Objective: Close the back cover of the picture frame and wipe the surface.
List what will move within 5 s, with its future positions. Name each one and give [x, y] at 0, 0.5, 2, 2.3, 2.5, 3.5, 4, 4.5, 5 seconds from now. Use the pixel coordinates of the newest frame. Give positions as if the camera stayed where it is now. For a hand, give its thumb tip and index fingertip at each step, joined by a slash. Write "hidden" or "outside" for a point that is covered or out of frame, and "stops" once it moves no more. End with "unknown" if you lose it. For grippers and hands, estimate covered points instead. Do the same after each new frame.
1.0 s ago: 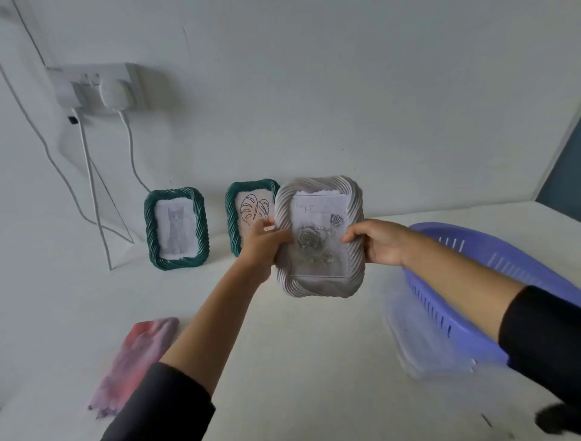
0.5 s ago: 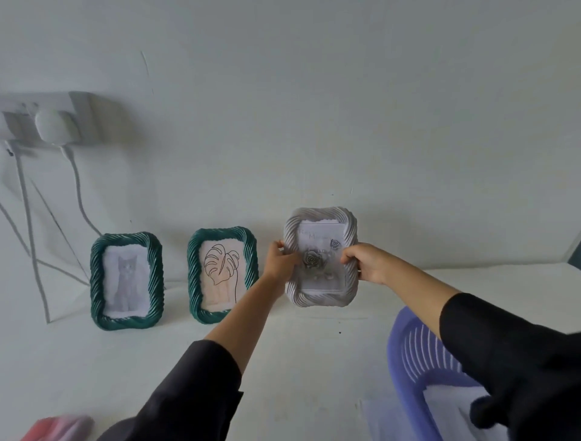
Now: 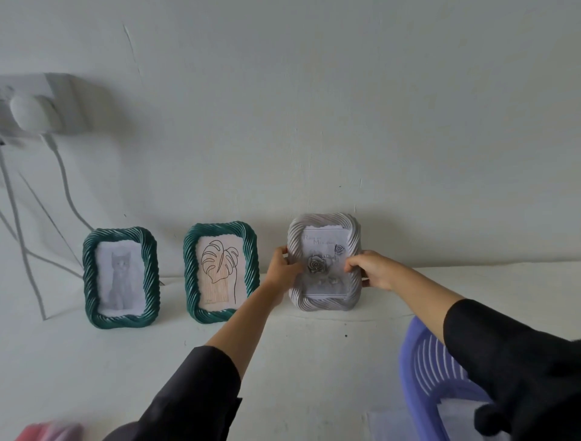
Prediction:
gray rope-edged picture frame: [324, 262] [323, 262] [323, 268] [323, 270] [322, 270] [325, 278] stops
purple plastic basket: [445, 382] [445, 382] [445, 382] [445, 382] [445, 382] [445, 382] outside outside outside
white paper sheet with faint sketch: [392, 426] [392, 426] [392, 426] [392, 426] [392, 426] [392, 426] outside outside [411, 440]
left hand: [302, 268]/[294, 252] [300, 272]/[279, 257] [298, 283]/[278, 265] [298, 286]/[279, 266] [299, 287]/[279, 268] [335, 422]/[327, 436] outside outside outside
right hand: [345, 272]/[344, 267] [343, 280]/[342, 271] [351, 294]/[350, 283] [352, 295]/[349, 283] [352, 296]/[348, 281] [392, 350]/[404, 302] outside outside outside

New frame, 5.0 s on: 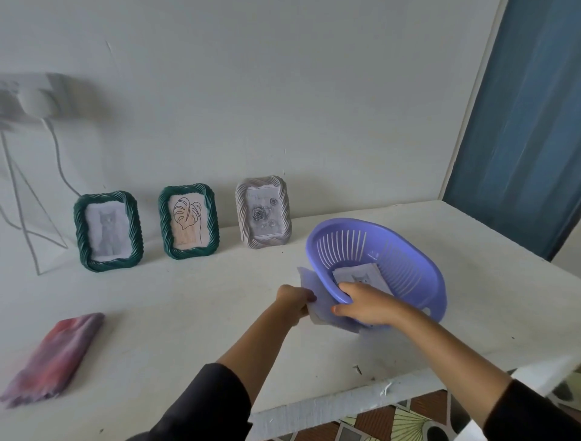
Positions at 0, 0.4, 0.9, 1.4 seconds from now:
purple plastic basket: [377, 271] [376, 274] [379, 290] [376, 273]
white paper sheet with faint sketch: [325, 305] [273, 236] [367, 256] [361, 283]
left hand: [316, 302]/[308, 301] [260, 230]/[256, 228] [327, 250]/[320, 237] [324, 265]/[327, 267]
right hand: [334, 306]/[348, 304] [325, 247]/[335, 239] [377, 249]/[369, 243] [370, 292]/[379, 272]

